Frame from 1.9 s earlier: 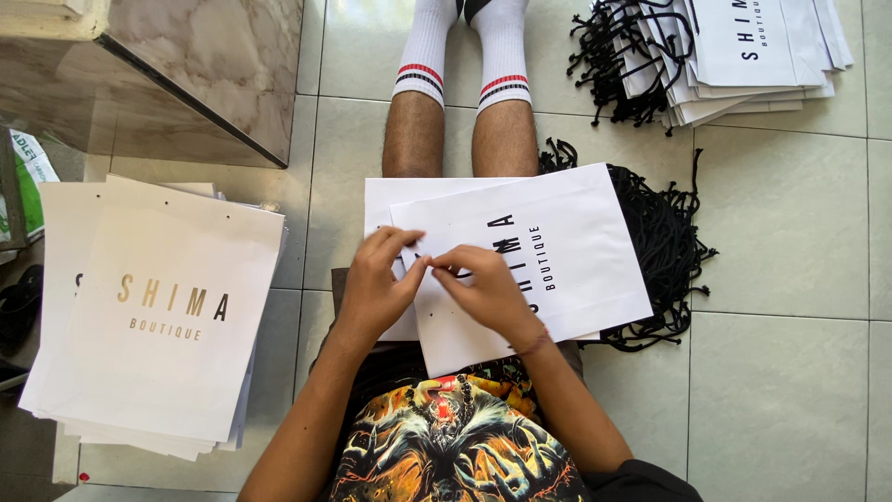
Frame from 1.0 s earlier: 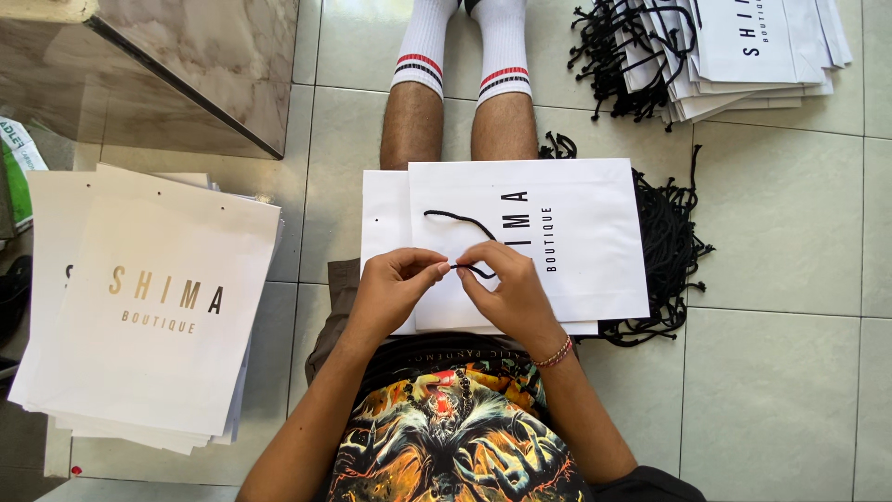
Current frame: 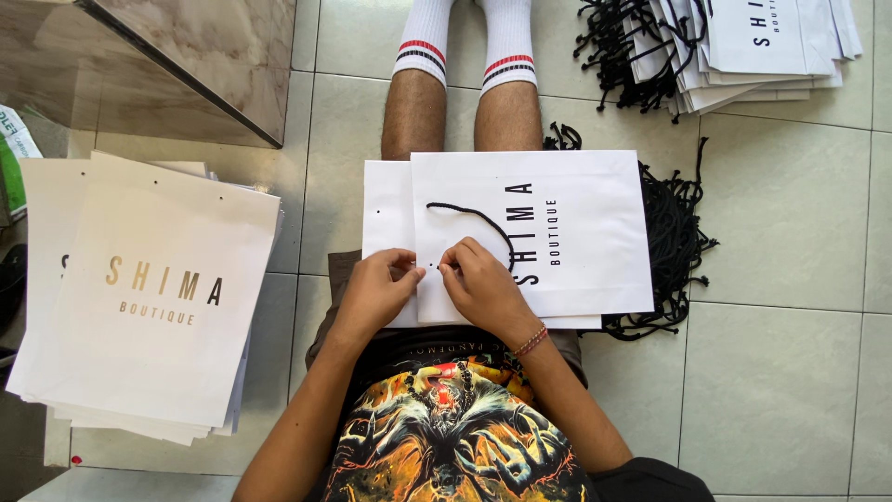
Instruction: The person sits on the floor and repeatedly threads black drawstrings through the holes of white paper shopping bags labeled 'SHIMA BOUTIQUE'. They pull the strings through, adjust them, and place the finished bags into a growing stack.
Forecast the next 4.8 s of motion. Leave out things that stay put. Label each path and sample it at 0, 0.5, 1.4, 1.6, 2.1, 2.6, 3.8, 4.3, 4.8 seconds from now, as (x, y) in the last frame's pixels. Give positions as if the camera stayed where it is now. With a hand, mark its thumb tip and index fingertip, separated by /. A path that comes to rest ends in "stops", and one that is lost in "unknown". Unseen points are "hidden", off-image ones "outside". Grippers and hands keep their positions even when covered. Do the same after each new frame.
white SHIMA BOUTIQUE paper bag: (531, 236) (534, 236) (540, 226) (534, 229) (536, 228) (540, 229) (538, 228) (539, 226) (578, 178)
black drawstring cord: (499, 230) (498, 230) (495, 226) (483, 225) (440, 246) (444, 247) (447, 253) (442, 241) (439, 213)
left hand: (420, 273)/(415, 258) (423, 262)/(425, 255) (439, 274)/(428, 261) (430, 277)/(427, 277) (432, 268)/(440, 272) (436, 257)/(441, 246) (468, 284)/(465, 278) (464, 265)/(448, 248) (430, 249)/(422, 231)
right hand: (443, 267)/(445, 267) (433, 270)/(436, 270) (458, 272)/(450, 258) (443, 286)/(441, 255) (445, 280)/(446, 262) (475, 262)/(461, 259) (474, 271)/(471, 270) (492, 244)/(489, 231) (717, 206)/(735, 190)

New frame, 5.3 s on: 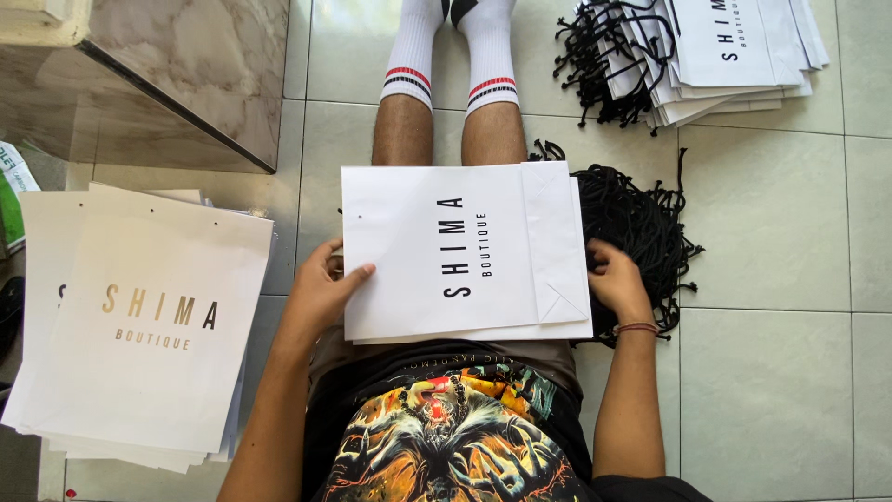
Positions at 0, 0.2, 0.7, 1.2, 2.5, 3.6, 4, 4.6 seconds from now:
white SHIMA BOUTIQUE paper bag: (463, 251) (468, 248) (507, 259) (506, 257) (508, 256) (514, 258) (515, 250) (514, 250)
black drawstring cord: (404, 227) (395, 227) (369, 229) (367, 227) (367, 227) (366, 230) (365, 232) (354, 229)
black drawstring cord: hidden hidden (505, 254) (480, 256) (516, 219) (511, 226) (506, 224) (443, 260)
left hand: (371, 267)/(345, 240) (373, 278)/(352, 233) (430, 281)/(424, 224) (409, 270)/(408, 257) (407, 255)/(390, 233) (414, 242)/(417, 240) (407, 255)/(405, 257) (397, 243)/(413, 248)
right hand: (581, 275)/(589, 244) (589, 257)/(590, 252) (517, 277)/(508, 259) (522, 255)/(515, 245) (423, 237)/(425, 240) (431, 254)/(419, 242) (432, 257)/(421, 242) (420, 263)/(418, 220)

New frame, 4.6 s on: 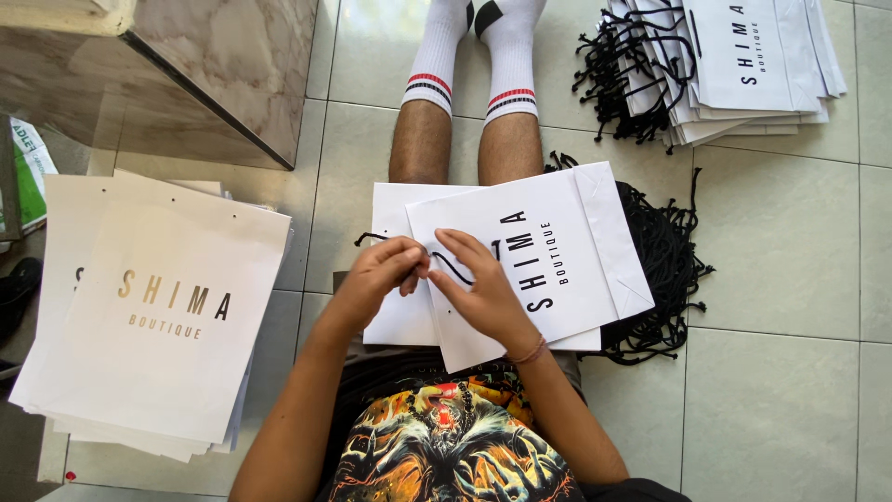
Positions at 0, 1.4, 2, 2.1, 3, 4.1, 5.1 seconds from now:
white SHIMA BOUTIQUE paper bag: (528, 265) (529, 268) (527, 272) (526, 271) (529, 250) stops
black drawstring cord: (372, 236) (380, 240) (383, 244) (383, 244) (389, 228) stops
black drawstring cord: (457, 271) (465, 274) (462, 275) (462, 277) (479, 227) (506, 236) (494, 244)
left hand: (413, 251)/(428, 257) (447, 266)/(451, 261) (451, 265)/(455, 261) (452, 264)/(454, 258) (426, 242)/(432, 234) (431, 278)/(425, 270) (439, 288)/(439, 290)
right hand: (434, 273)/(434, 230) (457, 256)/(450, 253) (466, 255)/(458, 258) (464, 253)/(461, 258) (463, 279)/(468, 259) (453, 280)/(453, 280) (449, 295)/(443, 283)

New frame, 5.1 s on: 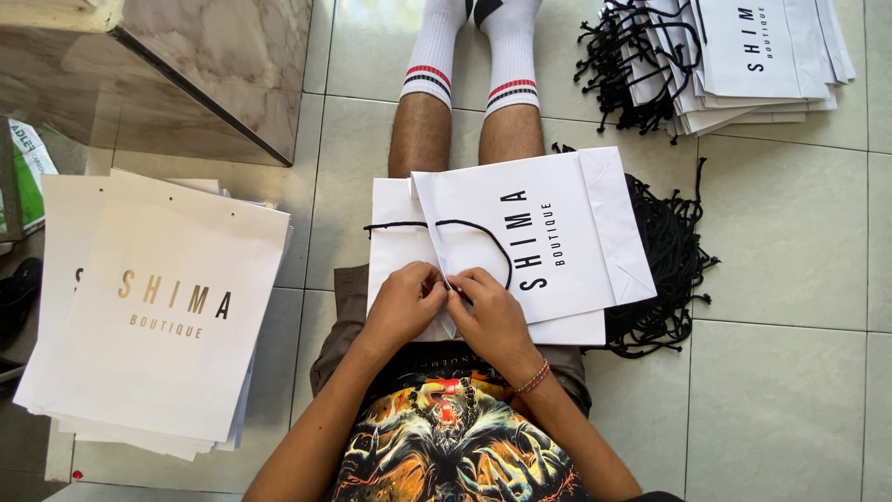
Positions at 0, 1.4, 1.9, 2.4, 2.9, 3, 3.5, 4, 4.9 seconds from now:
white SHIMA BOUTIQUE paper bag: (532, 240) (541, 229) (543, 229) (536, 231) (542, 225) (534, 228) (527, 229) (532, 221) (659, 148)
black drawstring cord: (394, 224) (395, 223) (399, 221) (398, 221) (403, 215) (402, 219) (415, 237) (401, 233) (488, 149)
black drawstring cord: (496, 240) (457, 258) (460, 256) (460, 252) (456, 242) (443, 277) (437, 295) (467, 330) (551, 170)
left hand: (441, 286)/(440, 287) (455, 283)/(456, 286) (462, 292)/(466, 286) (467, 290)/(473, 284) (433, 257)/(428, 237) (427, 243)/(419, 226) (406, 240)/(406, 245) (457, 285)/(452, 286) (413, 247)/(421, 240)
right hand: (451, 293)/(445, 280) (463, 283)/(465, 286) (474, 286)/(469, 277) (485, 286)/(479, 284) (468, 285)/(464, 255) (467, 287)/(449, 272) (473, 302)/(453, 288) (472, 291)/(472, 291) (651, 226)/(728, 183)

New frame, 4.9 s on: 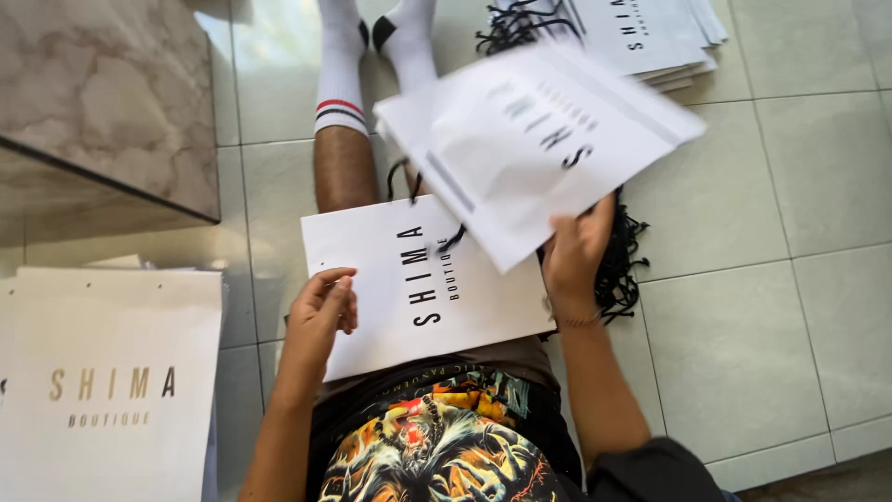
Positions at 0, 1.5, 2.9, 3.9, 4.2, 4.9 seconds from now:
white SHIMA BOUTIQUE paper bag: (537, 144) (604, 17) stops
white SHIMA BOUTIQUE paper bag: (429, 280) (429, 280) (429, 280) (472, 277) stops
black drawstring cord: (450, 183) (558, 24) stops
black drawstring cord: hidden (393, 278) (460, 261) stops
left hand: (344, 282)/(353, 273) (424, 317)/(419, 275) (380, 299)/(369, 286) (352, 266)/(361, 260) (374, 278)/(372, 266) (367, 285)/(365, 289)
right hand: (556, 212)/(610, 160) (425, 297)/(416, 287) (387, 299)/(380, 298) (367, 288)/(372, 272) (382, 277)/(373, 271) (386, 284)/(376, 272)

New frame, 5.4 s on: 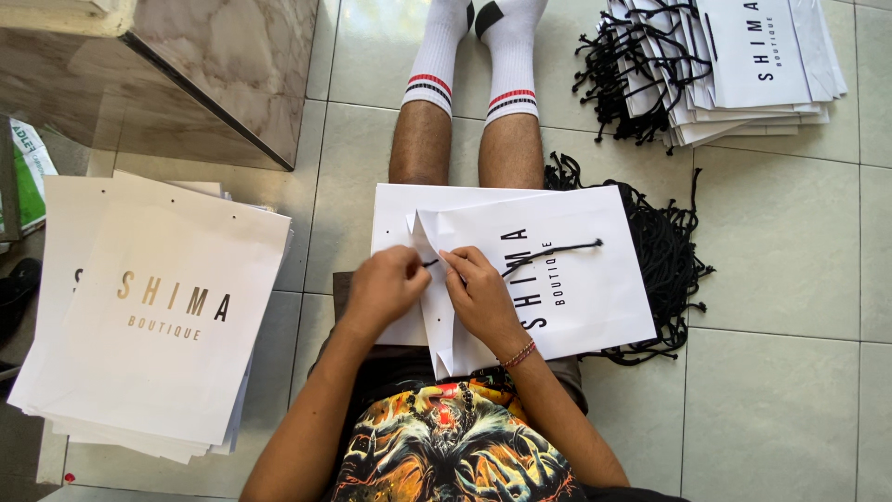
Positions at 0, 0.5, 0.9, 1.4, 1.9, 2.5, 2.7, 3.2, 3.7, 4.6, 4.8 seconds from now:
black drawstring cord: (513, 264) (451, 261) (447, 259) (451, 264) (460, 269) (461, 269) (458, 268) (563, 256) (488, 249) (492, 257) (492, 256)
left hand: (421, 271)/(419, 271) (429, 267)/(444, 267) (428, 247)/(427, 236) (447, 271)/(449, 275) (454, 276)/(460, 269) (459, 271)/(458, 267) (452, 271)/(452, 268) (430, 261)/(406, 232) (465, 266)/(474, 266) (421, 288)/(406, 267) (423, 295)/(422, 279)
right hand: (450, 267)/(440, 254) (449, 275)/(444, 235) (459, 274)/(445, 271) (457, 271)/(458, 273) (465, 267)/(461, 260) (473, 266)/(465, 270) (469, 255)/(459, 258) (700, 282)/(699, 276) (467, 286)/(465, 276) (443, 291)/(444, 292) (440, 290)/(443, 292)

